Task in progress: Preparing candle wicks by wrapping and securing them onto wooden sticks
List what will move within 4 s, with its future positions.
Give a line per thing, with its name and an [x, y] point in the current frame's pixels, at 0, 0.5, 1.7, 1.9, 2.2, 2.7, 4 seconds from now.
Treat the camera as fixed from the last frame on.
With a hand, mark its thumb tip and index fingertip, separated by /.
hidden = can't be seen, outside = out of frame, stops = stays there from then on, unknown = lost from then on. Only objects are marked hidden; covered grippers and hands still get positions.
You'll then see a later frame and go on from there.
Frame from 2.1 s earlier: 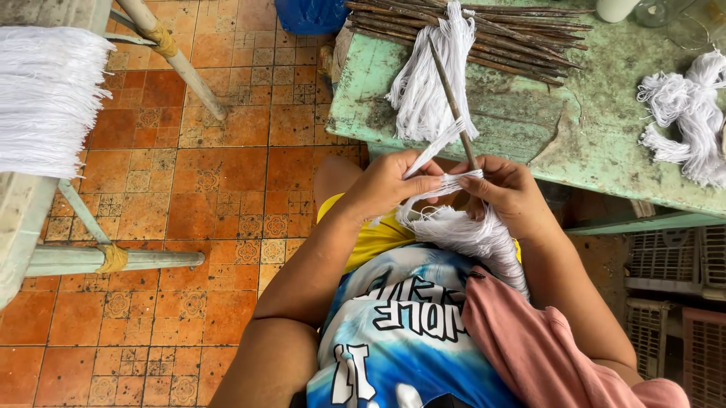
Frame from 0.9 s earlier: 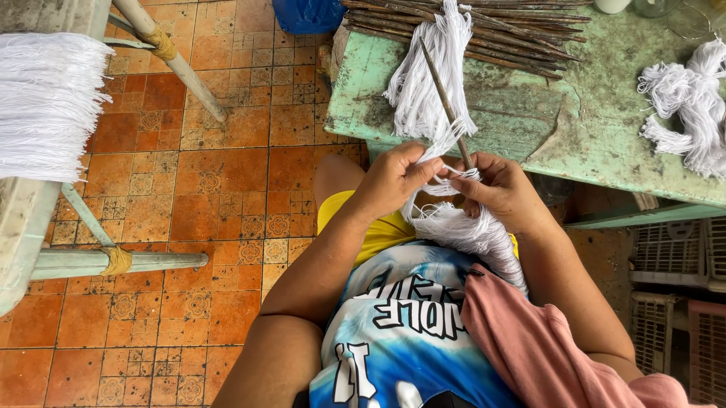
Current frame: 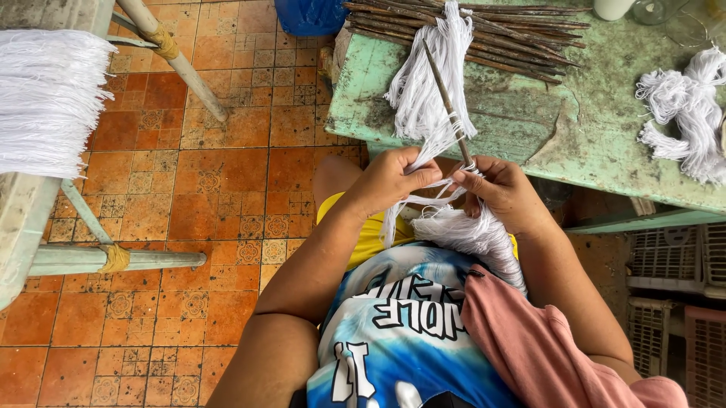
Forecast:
small bunch of white wicks: [428, 156] [433, 157] [439, 160] [439, 160] [437, 155] [446, 162] [431, 163]
left hand: [441, 175]/[437, 173] [445, 170]/[440, 171] [449, 178]/[447, 178] [449, 180]/[445, 178] [442, 169]/[441, 173] [450, 179]/[445, 187] [440, 178]/[436, 183]

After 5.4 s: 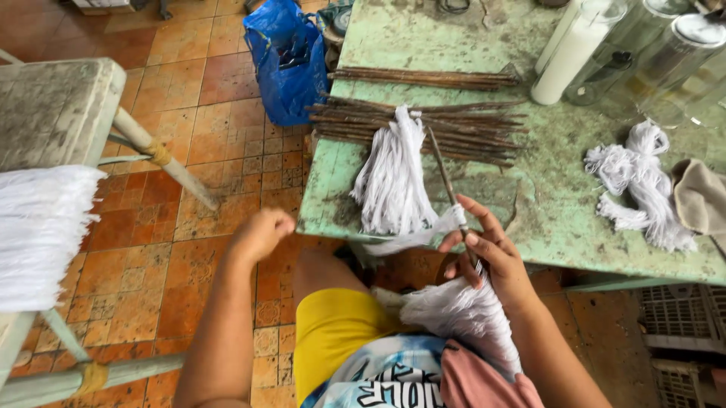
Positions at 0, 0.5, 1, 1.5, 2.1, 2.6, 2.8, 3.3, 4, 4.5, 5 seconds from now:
pointed wooden stick loaded with white wicks: [481, 289] [486, 242] [485, 241] [491, 254] [480, 289] [481, 306] [483, 306] [484, 308] [477, 315] [458, 314] [446, 333]
long thin brown wooden stick: hidden hidden [431, 83] [426, 66] [319, 95] [330, 113] [312, 111] [276, 161] [279, 151] [379, 210] [388, 128]
small bunch of white wicks: [425, 235] [452, 212] [449, 213] [456, 211] [444, 226] [445, 241] [441, 241] [447, 244] [437, 254] [420, 212] [335, 166]
left hand: [296, 227]/[296, 227] [408, 82]/[409, 75] [412, 80]/[414, 72] [404, 67]/[412, 61] [331, 98]/[332, 90] [348, 121]/[352, 112] [323, 111]/[329, 103] [261, 125]/[245, 154] [285, 119]/[265, 145] [393, 215]/[397, 209] [323, 153]/[339, 116]
right hand: [467, 241]/[460, 205] [477, 207]/[471, 182] [477, 207]/[470, 182] [489, 217]/[477, 183] [481, 232]/[443, 205] [478, 236]/[436, 219] [479, 238]/[440, 219] [481, 238]/[437, 222] [465, 243]/[422, 233] [496, 229]/[420, 224] [430, 291]/[402, 260]

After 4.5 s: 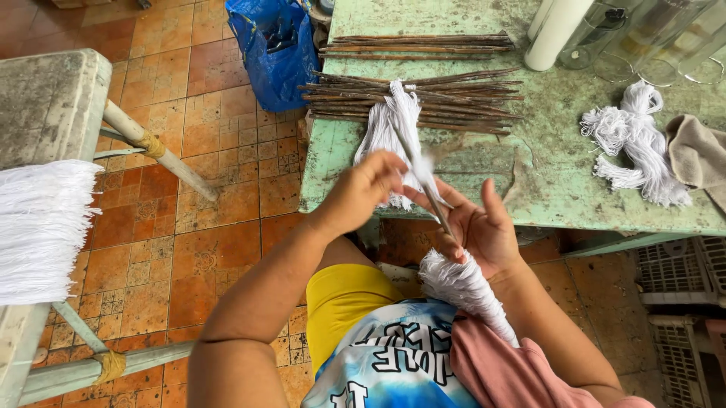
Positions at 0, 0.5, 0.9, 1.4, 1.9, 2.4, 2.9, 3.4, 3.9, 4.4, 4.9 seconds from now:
pointed wooden stick loaded with white wicks: [462, 266] [452, 286] [456, 270] [455, 252] [432, 264] [416, 281] [397, 246] [398, 275] [422, 267] [417, 269] [439, 271]
long thin brown wooden stick: [380, 172] [386, 83] [406, 73] [404, 90] stops
small bunch of white wicks: [421, 172] [335, 126] [393, 99] [404, 126] hidden hidden hidden hidden hidden hidden hidden
left hand: [394, 176]/[398, 171] [322, 115]/[336, 75] [382, 75]/[391, 71] [412, 85]/[402, 59] [366, 212]/[393, 199] [340, 197]/[364, 214] [275, 170]/[299, 181] [321, 177]/[342, 194] [386, 263]/[397, 237] [313, 264]/[322, 255] [403, 268]/[398, 255]
right hand: [496, 181]/[421, 183] [434, 246]/[406, 221] [440, 232]/[414, 210] [444, 217]/[421, 195] [414, 230]/[408, 215] [400, 260]/[393, 241] [510, 313]/[499, 287] [427, 305]/[443, 303] [402, 255]/[399, 242] [403, 271]/[400, 246] [419, 254]/[422, 252]

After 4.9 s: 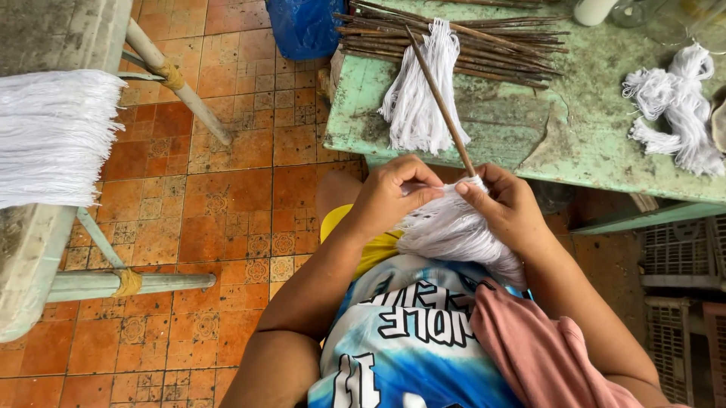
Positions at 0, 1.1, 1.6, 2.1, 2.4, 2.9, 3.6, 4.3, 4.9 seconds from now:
pointed wooden stick loaded with white wicks: [476, 204] [471, 208] [473, 209] [472, 210] [471, 211] [470, 210] [467, 214] [470, 211] [463, 215]
left hand: [444, 195]/[440, 182] [430, 181]/[435, 182] [435, 180]/[437, 186] [433, 178]/[435, 186] [436, 187]/[437, 189] [430, 178]/[433, 188] [423, 170]/[421, 172] [417, 176]/[422, 181] [398, 151]/[404, 159]
right hand: [458, 186]/[460, 186] [448, 188]/[450, 185] [450, 189]/[449, 188] [449, 195]/[450, 190] [445, 198]/[446, 191] [449, 196]/[450, 195] [442, 197]/[446, 197] [449, 187]/[450, 190] [440, 196]/[443, 199]

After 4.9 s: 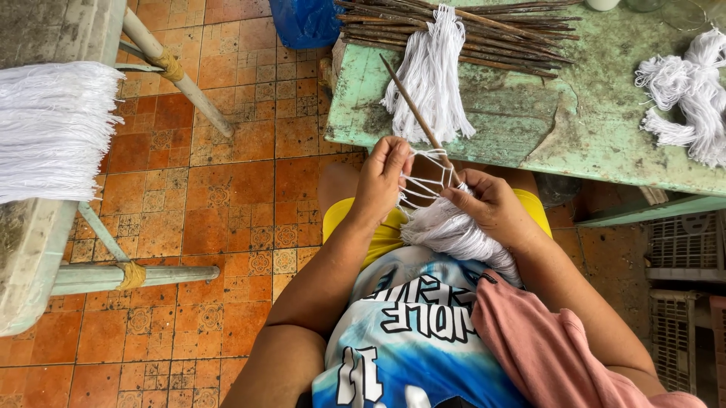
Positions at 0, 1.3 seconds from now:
left hand: [403, 144]/[409, 153] [410, 171]/[425, 179]

